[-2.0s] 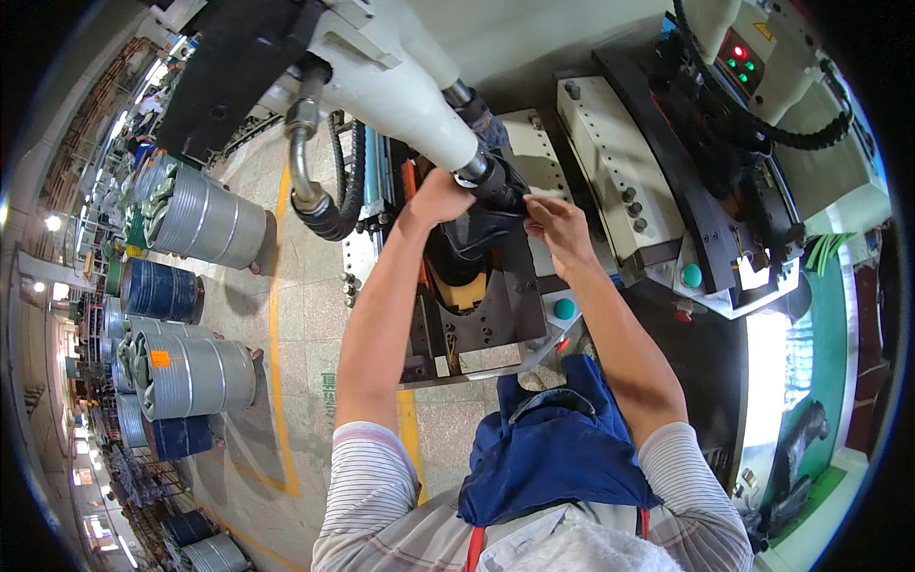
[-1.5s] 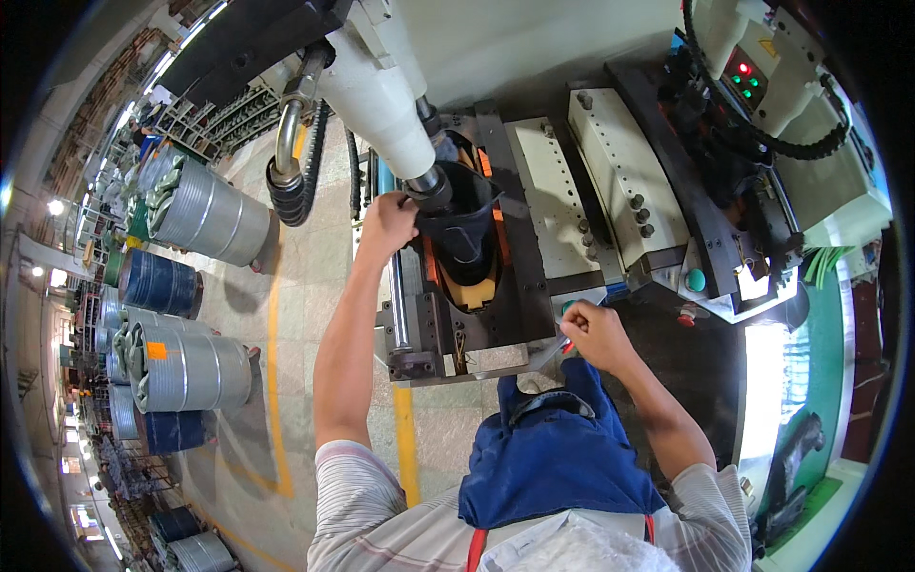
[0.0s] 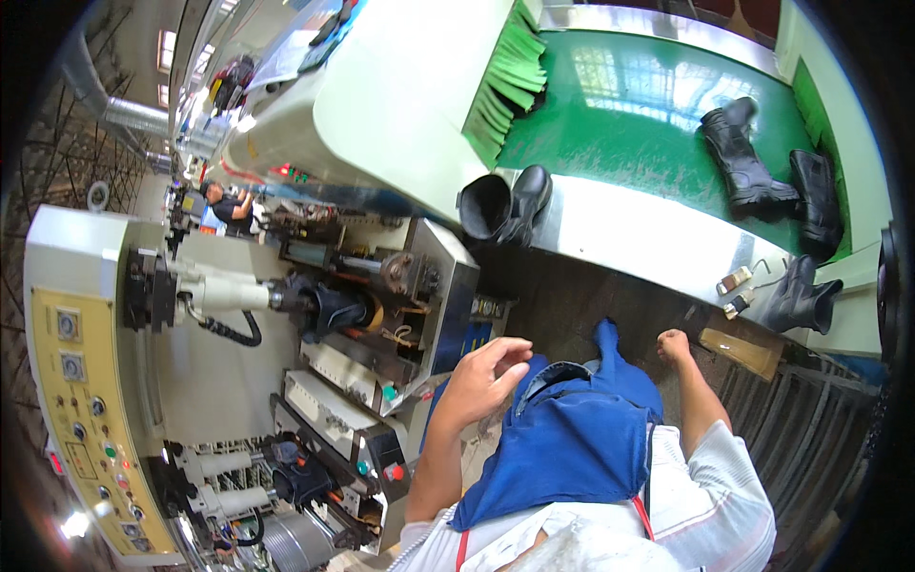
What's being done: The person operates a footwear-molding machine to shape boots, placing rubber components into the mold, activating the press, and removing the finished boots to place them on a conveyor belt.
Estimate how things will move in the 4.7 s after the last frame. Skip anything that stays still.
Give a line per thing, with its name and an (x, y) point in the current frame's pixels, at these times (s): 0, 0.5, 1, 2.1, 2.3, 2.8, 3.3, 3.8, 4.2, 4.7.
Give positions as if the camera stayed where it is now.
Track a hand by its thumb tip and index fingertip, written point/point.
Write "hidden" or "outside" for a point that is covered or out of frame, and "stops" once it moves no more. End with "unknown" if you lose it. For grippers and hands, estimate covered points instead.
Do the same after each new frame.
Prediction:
black leather boot: (535, 100) (535, 100) (531, 101) (618, 170) (637, 192) (616, 191) (559, 178) (554, 191) stops
left hand: (524, 368)/(527, 345) (585, 151)/(585, 145) (541, 111)/(515, 107) (610, 202)/(613, 226) (628, 223)/(622, 242) (496, 200)/(504, 187) (495, 185)/(496, 179) (501, 178)/(506, 175) (504, 205)/(467, 188) (492, 237)/(480, 229)
right hand: (660, 339)/(657, 338) (696, 390)/(694, 388) (685, 391)/(681, 392) (696, 245)/(697, 250) (652, 223)/(664, 207) (629, 189)/(635, 190) (589, 179)/(592, 177) (568, 174)/(566, 170) (578, 180)/(583, 175) (581, 193)/(585, 186)

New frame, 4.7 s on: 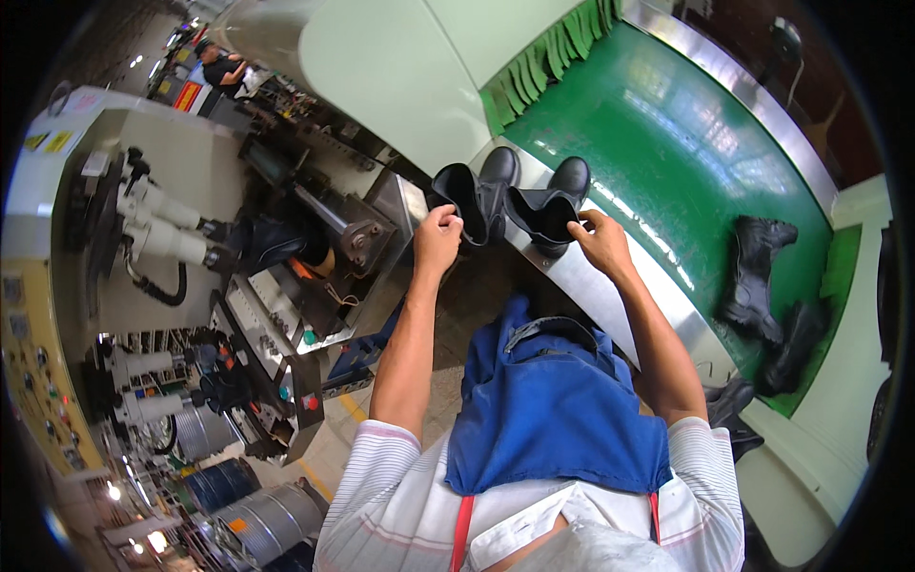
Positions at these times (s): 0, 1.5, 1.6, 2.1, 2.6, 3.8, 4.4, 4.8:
black leather boot: (222, 386) (233, 372) (238, 377) (243, 417) (238, 440) (719, 251) stops
black leather boot: (272, 240) (283, 216) (266, 238) (404, 244) (713, 181) (684, 215) stops
left hand: (461, 223)/(452, 208) (247, 372)/(241, 379) (240, 376)/(237, 384) (196, 429)/(204, 425) (185, 454)/(190, 454) (635, 142)/(634, 133) (540, 131)/(538, 126) (563, 112)/(559, 98)
right hand: (572, 225)/(580, 216) (251, 174)/(267, 172) (219, 184)/(236, 180) (366, 12)/(400, 39) (720, 207)/(716, 224) (703, 302)/(706, 311) (644, 337)/(646, 332) (584, 471)/(582, 469)

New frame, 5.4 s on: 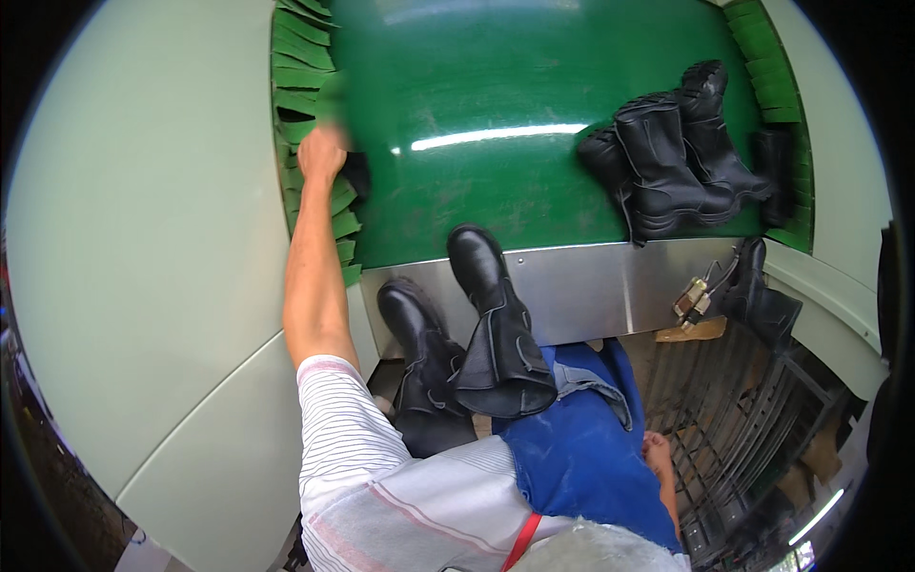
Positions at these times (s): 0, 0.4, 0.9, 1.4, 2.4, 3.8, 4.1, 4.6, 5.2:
black leather boot: (352, 172) (440, 165) (624, 333) (625, 343) outside (348, 528) (354, 528) (351, 530) (346, 518)
left hand: (338, 125)/(331, 135) (398, 131)/(396, 136) (618, 324)/(592, 326) (603, 432)/(594, 420) (530, 478)/(539, 478) (359, 511)/(327, 524) (368, 515)/(345, 517) (347, 524)/(359, 512) (337, 530)/(344, 522)
right hand: (645, 439)/(643, 438) (661, 344)/(662, 329) (640, 359)/(648, 342) (622, 365)/(639, 356) outside (307, 540)/(306, 536) (356, 540)/(350, 529) (388, 541)/(374, 539) (450, 538)/(445, 533)

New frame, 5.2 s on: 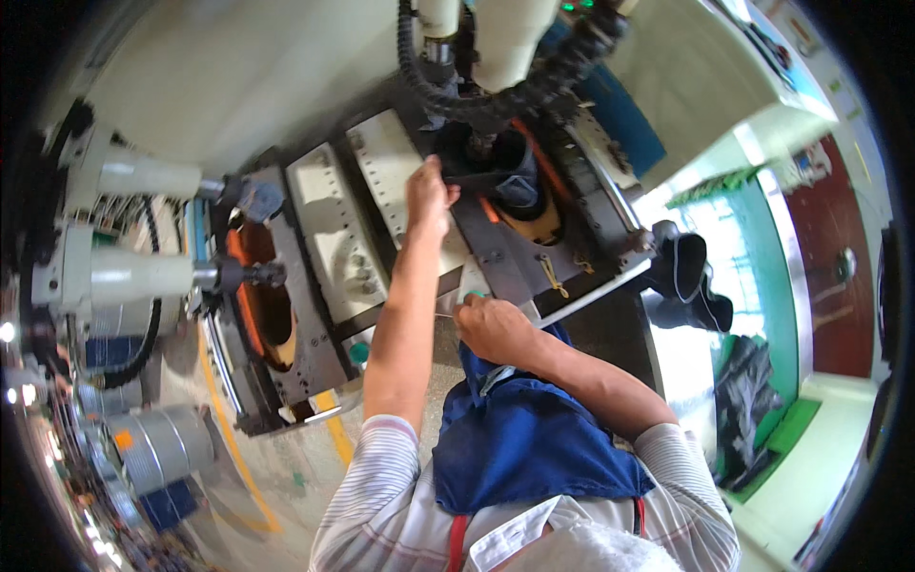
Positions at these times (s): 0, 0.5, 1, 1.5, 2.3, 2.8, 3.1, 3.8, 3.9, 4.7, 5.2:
black leather boot: (701, 309) (701, 309) (695, 306) (731, 333) (263, 374) (253, 301) (266, 299) (300, 288) (294, 292) (274, 288) (249, 293)
black leather boot: (497, 169) (530, 138) stops
left hand: (434, 152)/(452, 166) (467, 203)/(470, 207) (480, 402)/(479, 403) (545, 432)/(534, 421) (325, 426)/(255, 416) (248, 353)/(227, 336) (243, 313)/(248, 305) (264, 260)/(272, 252) (258, 276)/(268, 269) (224, 289)/(217, 260) (188, 311)/(185, 299)
right hand: (468, 330)/(472, 320) (687, 322)/(704, 310) (720, 319)/(717, 328) (789, 302)/(784, 301) (191, 410)/(203, 406) (254, 328)/(251, 313) (262, 334)/(265, 313) (297, 308)/(312, 292) (294, 311)/(309, 296) (375, 358)/(382, 354) (393, 382)/(398, 376)

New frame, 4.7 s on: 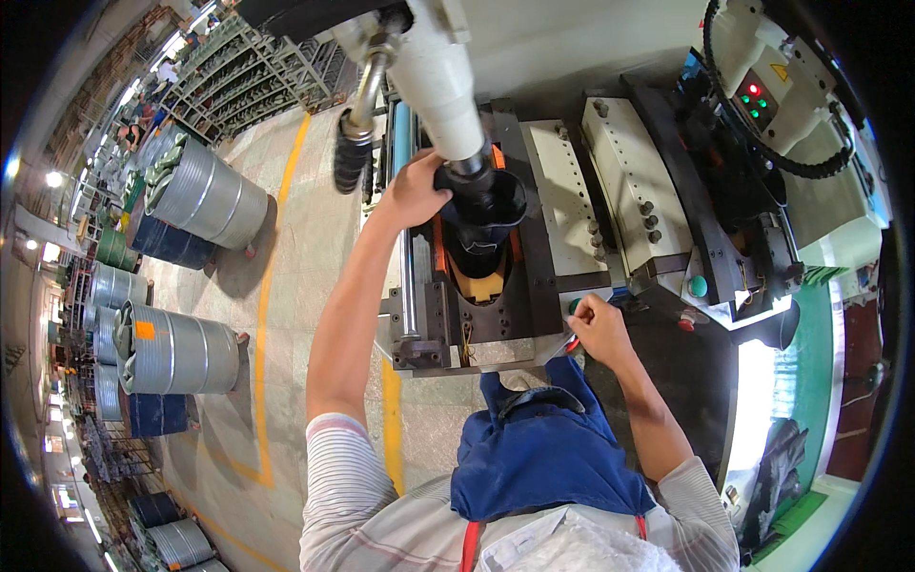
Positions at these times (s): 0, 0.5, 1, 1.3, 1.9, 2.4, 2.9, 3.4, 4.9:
black leather boot: (480, 222) (459, 213) (493, 209) stops
left hand: (444, 193)/(449, 162) (396, 194)/(391, 182) (560, 407)/(562, 377) (602, 422)/(601, 395) (773, 382)/(779, 370) (771, 394)/(773, 389) (780, 391)/(784, 388) (740, 368)/(739, 357) (583, 401)/(581, 402)
right hand: (574, 322)/(581, 320) (603, 344)/(606, 341) (652, 427)/(650, 428) (654, 481)/(651, 481) (641, 498)/(643, 496) (646, 503)/(646, 503) (705, 474)/(702, 474) (708, 469)/(704, 469) (704, 441)/(701, 446)

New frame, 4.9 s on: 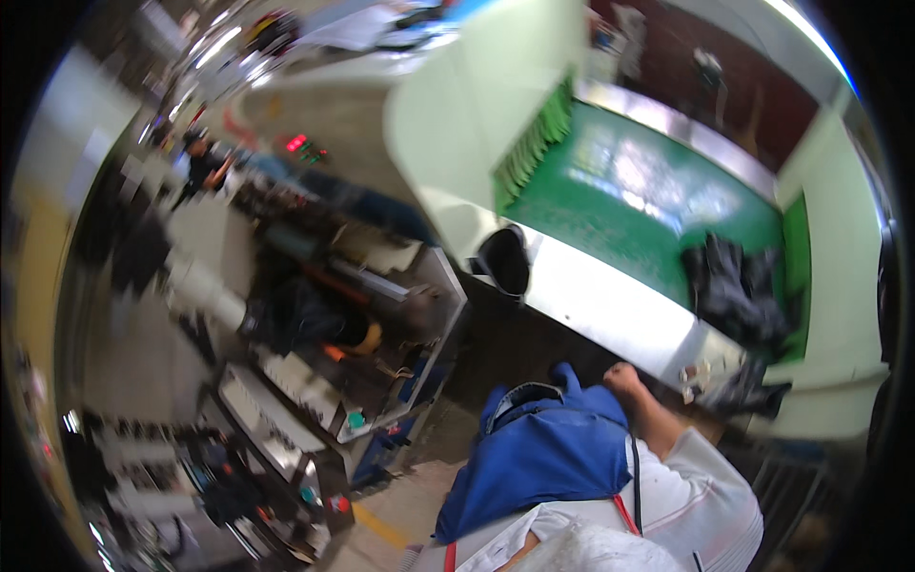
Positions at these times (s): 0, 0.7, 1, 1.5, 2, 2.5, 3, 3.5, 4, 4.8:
black leather boot: (229, 489) (229, 489) (229, 489) (229, 489) (229, 489) (253, 484) (259, 489) (293, 494) (412, 496) (700, 149)
black leather boot: (303, 315) (303, 315) (324, 304) (326, 288) (368, 182) (564, 235) (628, 274) (644, 205) (676, 151) (676, 151)
left hand: (462, 478)/(463, 479) (465, 495)/(466, 497) (468, 524)/(467, 521) (342, 549)/(338, 548) (258, 488)/(224, 488) (273, 468)/(251, 464) (236, 498)/(243, 498) (210, 511)/(214, 509) (317, 475)/(293, 457) (658, 231)/(640, 176)
right hand: (614, 376)/(616, 381) (333, 311)/(323, 296) (314, 330)/(324, 311) (289, 242)/(297, 244) (297, 105)/(301, 97) (578, 172)/(570, 129) (660, 199)/(661, 195) (660, 142)/(662, 156) (654, 195)/(652, 196) (727, 174)/(712, 167)

